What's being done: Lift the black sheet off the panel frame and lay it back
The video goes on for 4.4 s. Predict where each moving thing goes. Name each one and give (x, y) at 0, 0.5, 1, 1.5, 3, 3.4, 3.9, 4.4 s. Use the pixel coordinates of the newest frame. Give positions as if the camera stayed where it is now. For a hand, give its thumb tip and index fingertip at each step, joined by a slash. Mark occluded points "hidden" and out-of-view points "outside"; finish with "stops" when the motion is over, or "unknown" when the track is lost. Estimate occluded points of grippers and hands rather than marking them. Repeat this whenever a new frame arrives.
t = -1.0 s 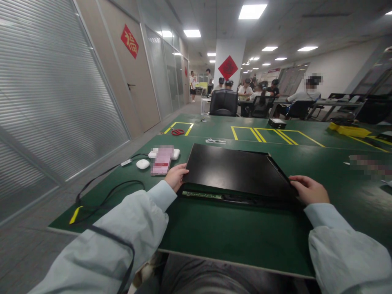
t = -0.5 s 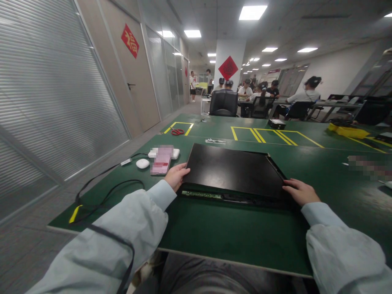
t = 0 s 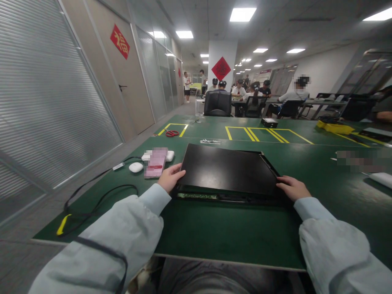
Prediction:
left hand: (188, 173)/(186, 165) (187, 177)/(186, 172) (186, 179)/(186, 174) (185, 179)/(186, 173) (182, 179)/(186, 168) (183, 174)/(185, 162) (182, 170)/(181, 162) (186, 167)/(185, 163)

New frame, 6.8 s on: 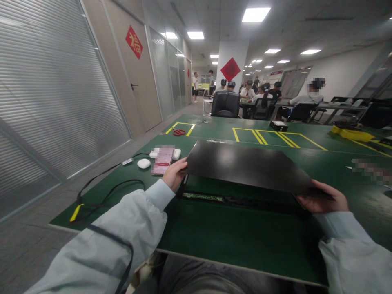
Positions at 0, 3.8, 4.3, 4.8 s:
black sheet: (246, 166) (274, 163) (256, 163) (245, 166)
left hand: (189, 164)/(193, 157) (203, 192)/(199, 169) (191, 162)/(189, 158) (189, 167)/(192, 158)
right hand: (310, 184)/(306, 175) (298, 184)/(299, 176) (312, 185)/(311, 179) unknown

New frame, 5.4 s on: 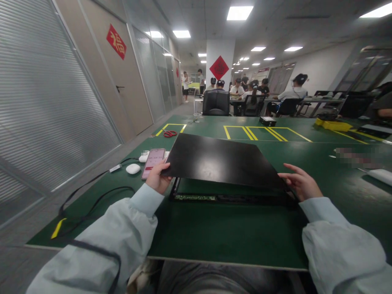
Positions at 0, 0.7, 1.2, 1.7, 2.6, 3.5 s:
black sheet: (222, 160) (220, 163) (225, 166) (224, 168) stops
left hand: (172, 165)/(172, 159) (176, 167)/(179, 157) (183, 172)/(185, 161) (185, 173)/(187, 163) (185, 173)/(187, 164) (185, 172)/(183, 164)

